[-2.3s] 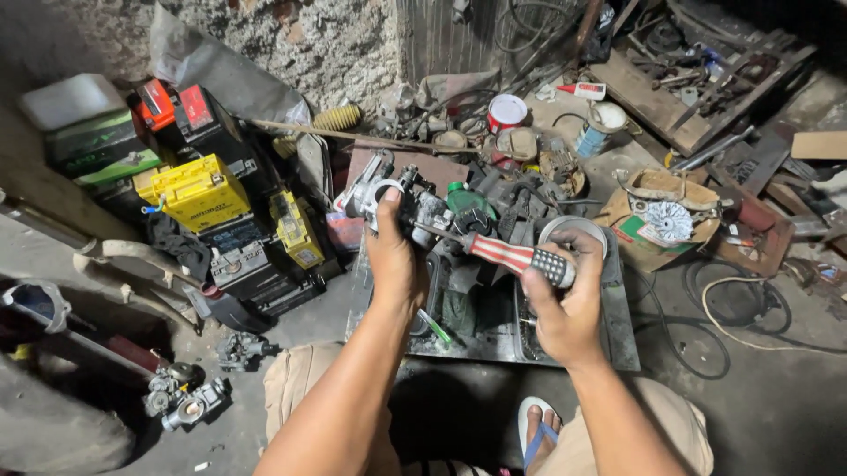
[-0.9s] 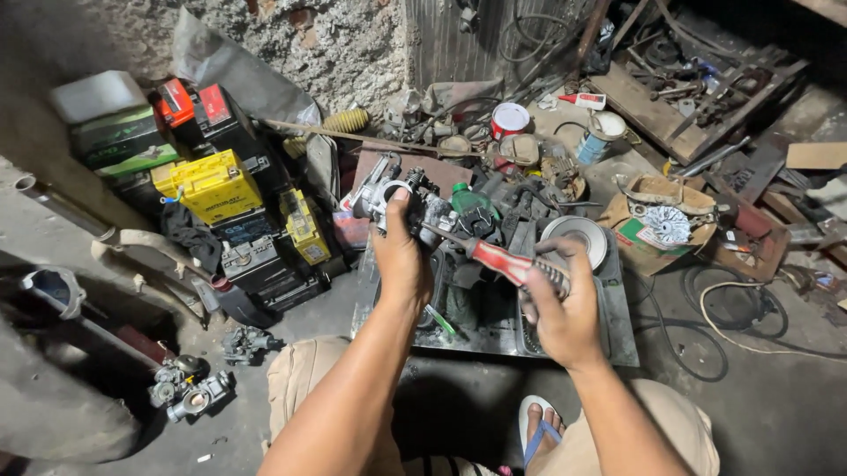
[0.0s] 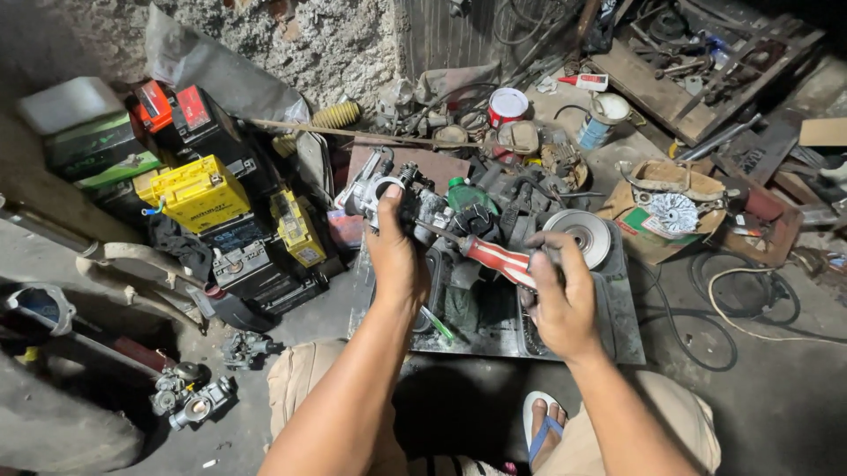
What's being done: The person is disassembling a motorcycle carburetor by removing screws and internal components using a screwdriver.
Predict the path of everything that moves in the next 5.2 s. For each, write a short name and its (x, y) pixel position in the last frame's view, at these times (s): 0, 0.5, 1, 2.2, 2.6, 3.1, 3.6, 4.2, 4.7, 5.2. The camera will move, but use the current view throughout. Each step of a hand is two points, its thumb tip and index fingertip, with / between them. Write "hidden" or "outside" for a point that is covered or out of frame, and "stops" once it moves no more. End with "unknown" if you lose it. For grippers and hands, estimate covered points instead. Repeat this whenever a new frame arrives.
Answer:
silver metal carburetor: (396, 204) (392, 211) (389, 212) (396, 207) (392, 209) (391, 214) (387, 211) (391, 206) (389, 209) (384, 217)
left hand: (396, 184)/(400, 187) (393, 192)/(396, 195) (390, 192)/(389, 208) (398, 185)/(399, 188) (394, 190)/(394, 193) (392, 192)/(392, 207) (388, 189)/(393, 195) (394, 186)/(399, 191) (392, 187)/(400, 195) (380, 191)/(386, 196)
right hand: (544, 256)/(530, 242) (543, 274)/(530, 252) (508, 288)/(544, 239) (554, 255)/(536, 246) (521, 280)/(556, 243) (543, 274)/(538, 252) (498, 295)/(526, 256) (506, 279)/(540, 241) (538, 262)/(529, 234) (515, 291)/(538, 250)

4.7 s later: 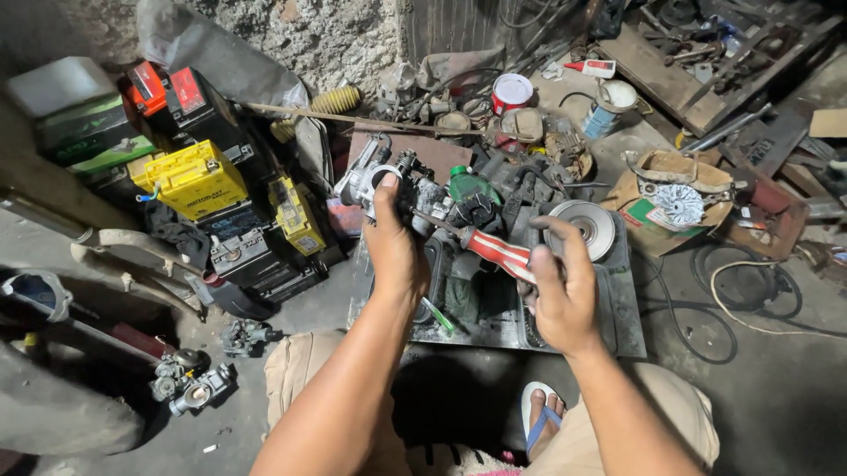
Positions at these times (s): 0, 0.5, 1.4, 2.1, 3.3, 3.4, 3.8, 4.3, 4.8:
left hand: (395, 170)/(403, 179) (383, 175)/(389, 180) (392, 175)/(391, 185) (393, 175)/(395, 180) (391, 178)/(388, 191) (394, 183)/(390, 193) (387, 174)/(389, 183) stops
right hand: (544, 249)/(534, 221) (519, 279)/(544, 238) (526, 268)/(565, 225) (556, 250)/(536, 233) (546, 263)/(537, 240) (544, 247)/(535, 229) (513, 267)/(549, 228) (548, 254)/(533, 238) (530, 275)/(531, 252)

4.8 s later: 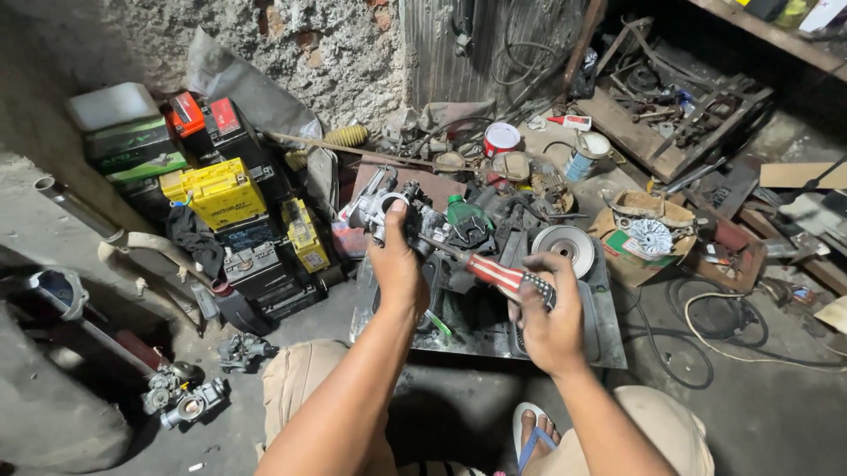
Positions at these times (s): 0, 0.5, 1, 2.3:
left hand: (398, 200)/(396, 207) (397, 195)/(395, 205) (401, 194)/(399, 206) (399, 219)/(370, 234)
right hand: (526, 280)/(526, 263) (528, 274)/(531, 255) (550, 266)/(529, 249) (525, 281)/(514, 279)

